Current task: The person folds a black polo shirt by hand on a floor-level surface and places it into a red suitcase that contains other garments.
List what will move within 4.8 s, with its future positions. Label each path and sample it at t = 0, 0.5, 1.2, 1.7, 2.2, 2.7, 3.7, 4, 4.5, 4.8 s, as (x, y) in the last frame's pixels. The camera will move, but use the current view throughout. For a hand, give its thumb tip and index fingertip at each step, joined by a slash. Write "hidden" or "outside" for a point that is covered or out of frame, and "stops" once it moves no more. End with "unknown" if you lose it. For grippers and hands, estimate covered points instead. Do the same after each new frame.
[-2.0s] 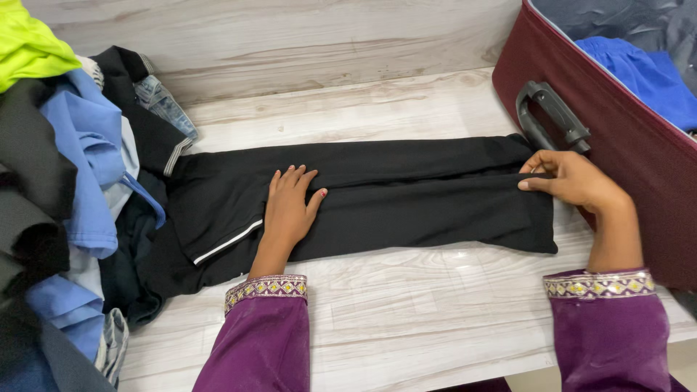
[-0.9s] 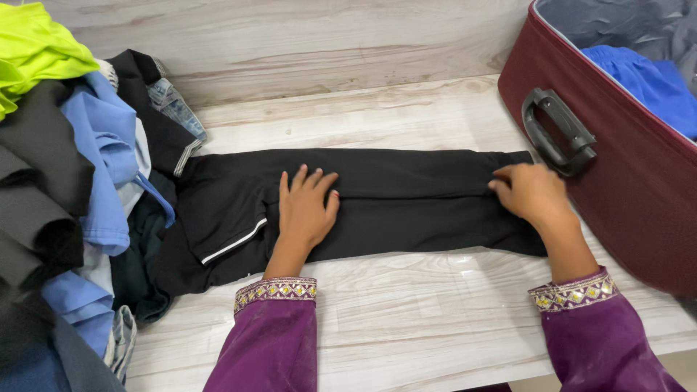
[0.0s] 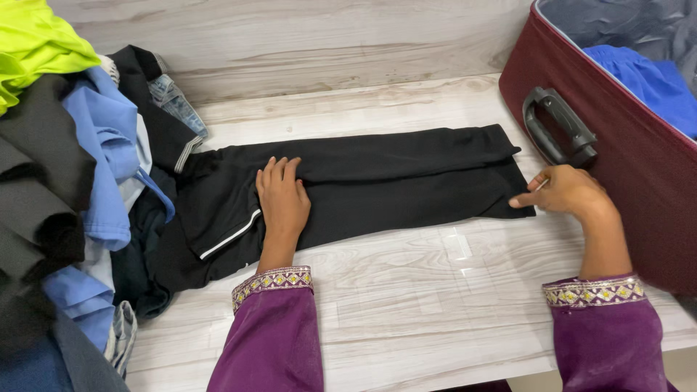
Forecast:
black polo shirt: (340, 193) (346, 197) (338, 200) (346, 201) (374, 216) (331, 218) (383, 201) (397, 206) (409, 204) (362, 209)
left hand: (298, 181)/(298, 161) (290, 185)/(291, 174) (315, 193)/(312, 169) (372, 213)/(358, 176) (408, 208)/(402, 184) (364, 186)/(348, 189) (376, 192)/(373, 177) (401, 224)/(376, 185) (308, 177)/(319, 174) (275, 175)/(301, 179)
right hand: (513, 206)/(533, 191) (541, 207)/(550, 188) (478, 169)/(510, 151) (507, 156)/(497, 159) (523, 136)/(524, 120) (435, 173)/(435, 157) (499, 156)/(488, 136) (498, 167)/(495, 161) (514, 138)/(513, 105) (392, 162)/(383, 116)

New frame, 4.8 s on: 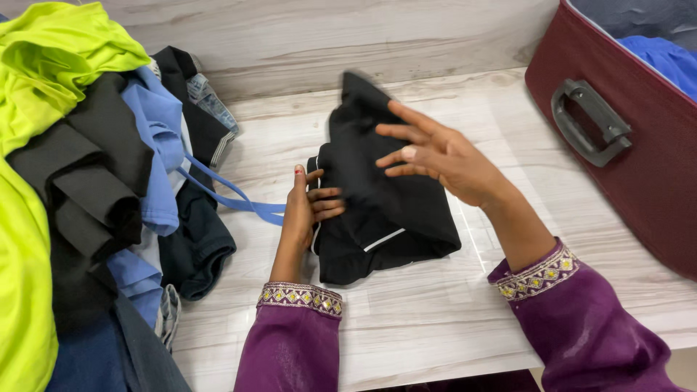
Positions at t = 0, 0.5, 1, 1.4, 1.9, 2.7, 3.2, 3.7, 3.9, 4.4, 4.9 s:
black polo shirt: (381, 201) (365, 205) (386, 204) (379, 94) (394, 202) (395, 206) (394, 212) (396, 208) (387, 185) (381, 199) (383, 213)
left hand: (297, 168)/(322, 174) (324, 202)/(308, 189) (355, 201)/(326, 192) (305, 171)/(318, 180) (344, 183)/(322, 181) (314, 195)/(307, 185) (343, 200)/(322, 197) (326, 158)/(326, 163) (304, 147)/(297, 133) (386, 200)/(365, 170) (352, 224)/(313, 200)
right hand: (412, 153)/(402, 109) (392, 195)/(404, 159) (415, 169)/(415, 167) (414, 133)/(383, 86) (428, 174)/(431, 160) (447, 174)/(451, 159) (432, 194)/(441, 164) (437, 163)/(435, 139) (444, 154)/(444, 119) (393, 207)/(392, 174) (416, 199)/(438, 168)

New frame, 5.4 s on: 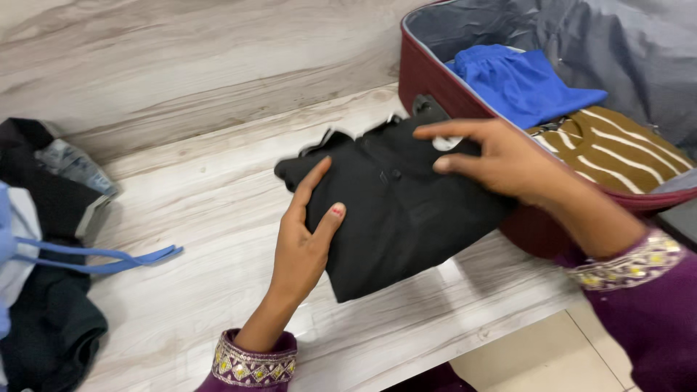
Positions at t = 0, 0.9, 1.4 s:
black polo shirt: (397, 201) (690, 80) (673, 125)
left hand: (342, 205)/(329, 161) (646, 118)/(638, 54) (630, 123)/(661, 82)
right hand: (442, 171)/(422, 138) outside (690, 115)/(691, 57)

